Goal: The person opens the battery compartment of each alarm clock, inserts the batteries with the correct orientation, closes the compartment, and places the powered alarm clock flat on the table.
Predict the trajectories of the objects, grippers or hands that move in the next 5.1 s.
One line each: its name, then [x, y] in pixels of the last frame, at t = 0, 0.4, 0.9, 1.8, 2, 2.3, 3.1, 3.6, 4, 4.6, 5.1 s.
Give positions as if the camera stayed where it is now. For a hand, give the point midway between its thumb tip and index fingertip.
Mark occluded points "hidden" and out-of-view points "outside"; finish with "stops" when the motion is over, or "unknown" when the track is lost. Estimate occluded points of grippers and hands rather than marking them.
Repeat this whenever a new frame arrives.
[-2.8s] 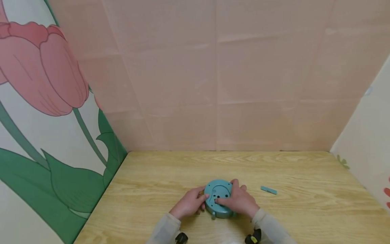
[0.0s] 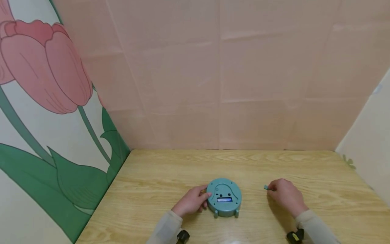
teal battery cover: [269, 188] [268, 188] [269, 189] [246, 186] [238, 190] [227, 195] [223, 199] stops
right hand: [275, 192] [278, 192] [279, 192] [255, 191] [247, 193] [237, 199] [231, 202] stops

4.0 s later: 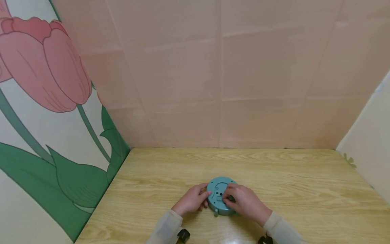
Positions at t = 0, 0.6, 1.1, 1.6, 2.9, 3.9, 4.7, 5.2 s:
right hand: [230, 201] [230, 201] [231, 202] [230, 201] [236, 190] stops

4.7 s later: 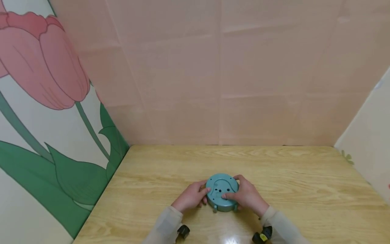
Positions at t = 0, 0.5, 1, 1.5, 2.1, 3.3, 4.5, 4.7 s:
right hand: [236, 188] [235, 188] [237, 189] [231, 196] stops

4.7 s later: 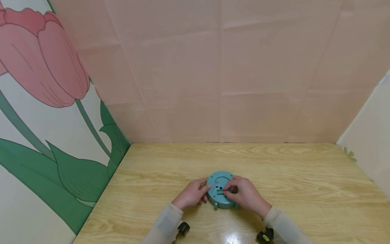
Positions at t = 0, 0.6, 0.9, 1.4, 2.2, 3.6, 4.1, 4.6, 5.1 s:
right hand: [231, 193] [231, 193] [231, 193] [231, 193] [236, 185] [238, 184] stops

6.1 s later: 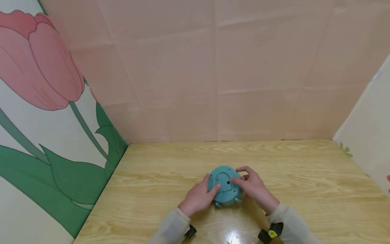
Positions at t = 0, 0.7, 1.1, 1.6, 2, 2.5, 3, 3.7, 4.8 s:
teal alarm clock: [225, 185] [226, 183] [224, 184] [223, 183] [223, 183] [218, 183] [218, 183] [220, 186] [223, 189]
left hand: [221, 179] [232, 180] [232, 180] [230, 181] [228, 182] [218, 178] [215, 176] [214, 179] [218, 187]
right hand: [240, 175] [239, 172] [239, 170] [236, 172] [232, 173] [230, 174] [236, 179] [237, 182] [240, 186]

